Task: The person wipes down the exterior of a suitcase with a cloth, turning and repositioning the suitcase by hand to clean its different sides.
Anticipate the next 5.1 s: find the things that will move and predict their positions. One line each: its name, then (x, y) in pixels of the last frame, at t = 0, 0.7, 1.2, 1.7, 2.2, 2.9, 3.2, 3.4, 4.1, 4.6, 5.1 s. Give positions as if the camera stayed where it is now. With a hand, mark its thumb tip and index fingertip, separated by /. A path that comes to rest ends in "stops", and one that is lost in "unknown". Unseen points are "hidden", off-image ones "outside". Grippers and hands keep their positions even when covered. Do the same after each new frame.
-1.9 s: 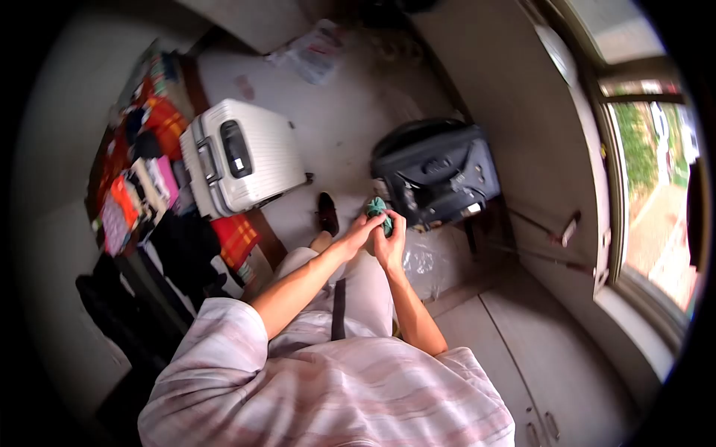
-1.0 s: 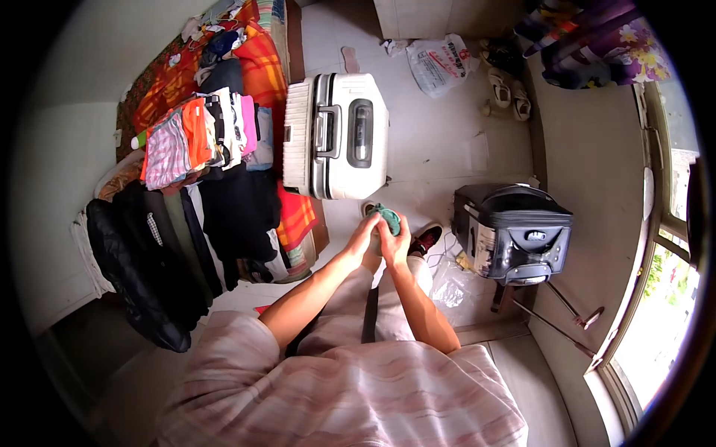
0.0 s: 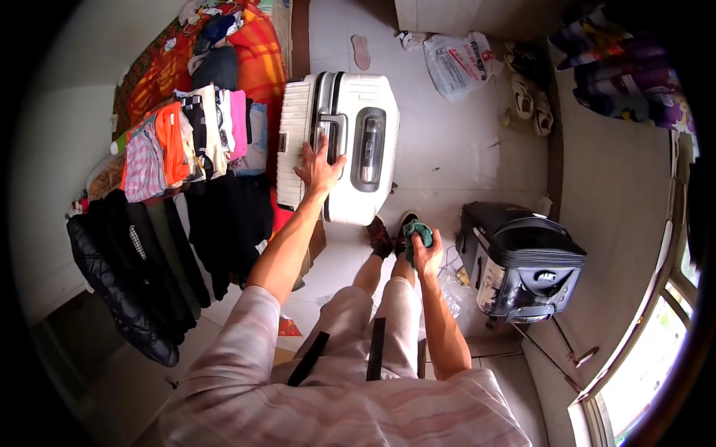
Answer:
white ribbed hard-shell suitcase: (339, 148) (396, 160) (405, 173) (402, 176) (400, 168) (401, 168) (403, 173) (404, 172) (403, 175) stops
green cleaning cloth: (417, 236) (444, 251) (483, 233) (455, 213) (460, 188) (431, 167) (434, 222) (383, 175) (453, 201) (409, 200) (404, 197)
left hand: (345, 159)/(325, 135) (408, 196)/(413, 165) (404, 216)/(420, 195) (393, 220)/(401, 205) (393, 213)/(402, 200) (378, 212)/(375, 183) (360, 211)/(355, 180) (326, 204)/(325, 183) (361, 208)/(362, 183) (343, 195)/(360, 184) (338, 196)/(349, 181)
right hand: (415, 234)/(422, 228) (446, 248)/(451, 247) (488, 230)/(490, 230) (447, 222)/(462, 212) (452, 202)/(468, 189) (423, 175)/(438, 166) (421, 226)/(433, 214) (376, 182)/(388, 169) (443, 200)/(457, 200) (396, 200)/(411, 195) (399, 196)/(408, 192)

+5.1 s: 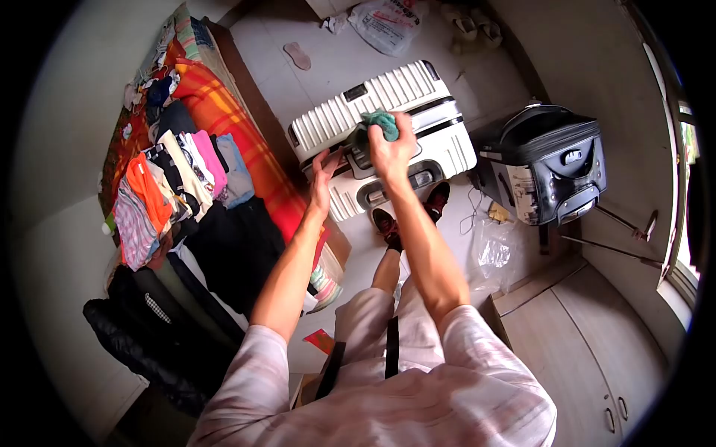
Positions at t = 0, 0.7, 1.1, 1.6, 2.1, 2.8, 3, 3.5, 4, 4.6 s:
white ribbed hard-shell suitcase: (383, 139) (388, 140) (390, 128) (390, 116) (395, 111) (395, 116) (395, 121) (387, 124) stops
green cleaning cloth: (380, 125) (473, 188) (473, 124) (375, 122) (382, 172) (383, 121) (366, 143) (446, 86) (385, 148) (367, 163)
left hand: (321, 166)/(327, 150) (368, 179)/(363, 150) (347, 128)/(351, 127) (337, 121)/(341, 118) (384, 139)/(367, 114) (351, 110)/(348, 105) (347, 110)/(340, 108) (345, 110)/(350, 122) (345, 114)/(346, 126) (342, 114)/(344, 127)
right hand: (374, 126)/(381, 118) (485, 186)/(483, 173) (481, 117)/(479, 114) (357, 119)/(364, 114) (333, 166)/(341, 152) (362, 121)/(376, 115) (351, 152)/(363, 139) (435, 81)/(447, 77) (367, 184)/(365, 169) (348, 201)/(344, 185)

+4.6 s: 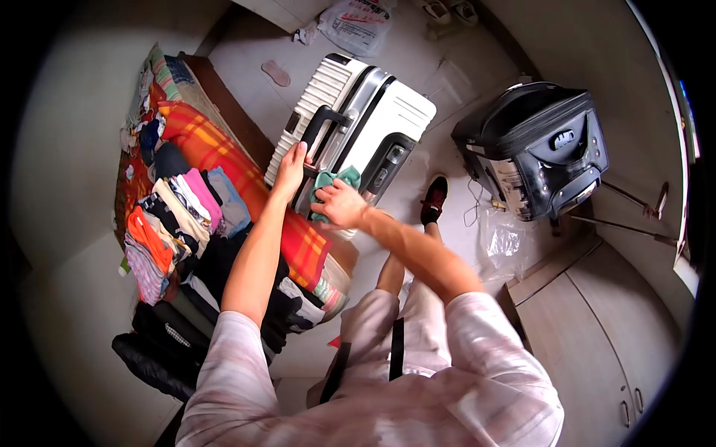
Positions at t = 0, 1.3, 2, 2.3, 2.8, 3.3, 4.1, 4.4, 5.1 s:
white ribbed hard-shell suitcase: (350, 136) (348, 142) (344, 138) (343, 139) (343, 136) (336, 153) (327, 162) (336, 150) (328, 168)
green cleaning cloth: (336, 184) (416, 121) (399, 107) (436, 105) (345, 182) (416, 232) (304, 193) (292, 215) (335, 232)
left hand: (301, 142)/(309, 153) (301, 141)/(309, 154) (298, 137)/(307, 152) (300, 138)/(308, 147) (299, 148)/(304, 157) (347, 185)/(334, 177) (347, 253)/(321, 235) (363, 250)/(347, 229) (324, 253)/(310, 230)
right hand: (322, 225)/(316, 210) (400, 137)/(409, 129) (381, 115)/(392, 110) (426, 95)/(433, 93) (318, 231)/(318, 213) (418, 218)/(419, 213) (293, 226)/(288, 212) (272, 243)/(277, 232) (330, 239)/(336, 229)

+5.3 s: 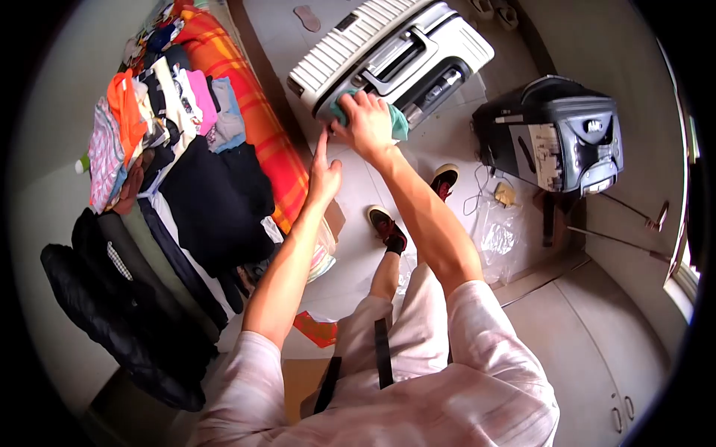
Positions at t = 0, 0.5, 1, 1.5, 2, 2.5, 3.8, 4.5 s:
white ribbed hard-shell suitcase: (392, 65) (403, 70) (411, 73) (413, 76) (412, 74) (405, 68) (404, 64) (393, 55)
green cleaning cloth: (369, 114) (384, 102) (426, 174) (432, 118) (427, 126) (451, 106) (467, 84) (482, 44)
left hand: (335, 163)/(323, 125) (345, 166)/(337, 128) (358, 147)/(366, 121) (366, 151)/(377, 120) (365, 153)/(379, 120) (364, 155)/(377, 119) (363, 153)/(377, 114) (376, 149)/(373, 110)
right hand: (335, 122)/(345, 108) (347, 105)/(362, 86) (452, 164)/(446, 160) (427, 117)/(432, 115) (432, 118)/(433, 116) (464, 94)/(464, 94) (470, 77)/(469, 79) (471, 40)/(477, 42)

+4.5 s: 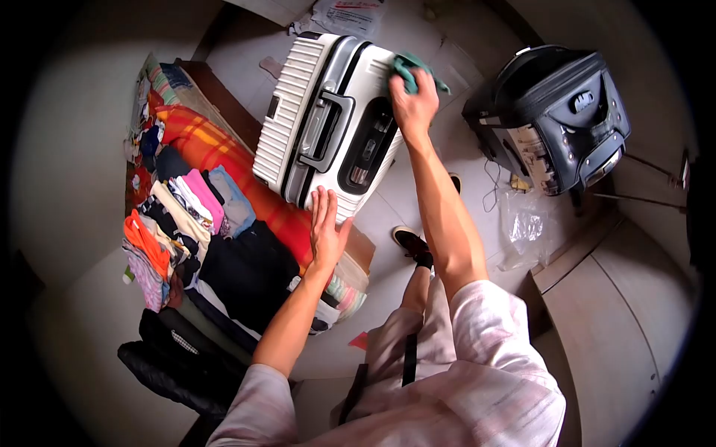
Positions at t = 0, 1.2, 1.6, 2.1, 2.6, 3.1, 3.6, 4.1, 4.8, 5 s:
white ribbed hard-shell suitcase: (333, 123) (341, 181) (342, 189) (327, 180) (328, 186) (332, 189) (334, 198) (329, 197) (336, 195) (335, 182)
green cleaning cloth: (412, 74) (361, 182) (356, 197) (352, 201) (338, 205) (332, 211) (346, 201) (344, 178) (343, 189) (343, 182)
left hand: (350, 219)/(332, 190) (310, 195)/(313, 178) (313, 195)/(319, 186) (303, 205)/(305, 196) (305, 206)/(304, 197) (303, 206)/(302, 200) (306, 209)/(306, 203) (282, 225)/(269, 208) (310, 213)/(312, 196) (311, 206)/(312, 193)
right hand: (397, 77)/(406, 74) (357, 183)/(361, 181) (351, 197)/(351, 197) (343, 207)/(347, 204) (333, 217)/(326, 220) (324, 219)/(314, 216) (339, 206)/(332, 213) (342, 195)/(330, 196) (333, 198)/(328, 192) (331, 195)/(333, 182)

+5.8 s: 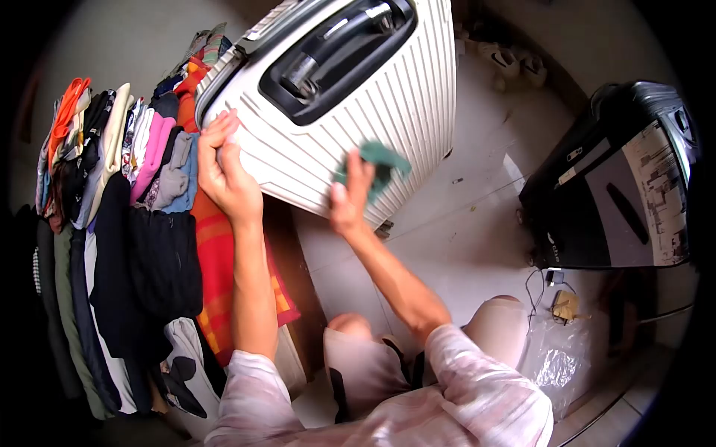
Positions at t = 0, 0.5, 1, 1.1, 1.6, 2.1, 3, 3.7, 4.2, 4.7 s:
white ribbed hard-shell suitcase: (341, 106) (331, 101) (316, 94) (319, 95) (321, 97) (318, 94) (315, 85) (317, 89) (305, 80) (277, 91)
green cleaning cloth: (375, 170) (351, 182) (318, 163) (289, 136) (309, 129) (335, 147) (360, 139) (348, 94) (345, 45) (361, 104)
left hand: (229, 138)/(236, 125) (212, 139)/(219, 126) (204, 138)/(210, 126) (203, 137)/(210, 125) (233, 116)/(218, 100) (243, 105)/(223, 92) (240, 104)/(222, 91) (230, 104)/(217, 92) (225, 107)/(210, 93) (204, 117)/(188, 105)
right hand: (332, 186)/(351, 150) (320, 209)/(322, 177) (286, 197)/(278, 161) (255, 181)/(241, 137) (273, 168)/(273, 124) (300, 168)/(316, 126) (330, 154)/(355, 117) (316, 117)/(350, 75) (308, 64)/(344, 16) (362, 106)/(366, 80)

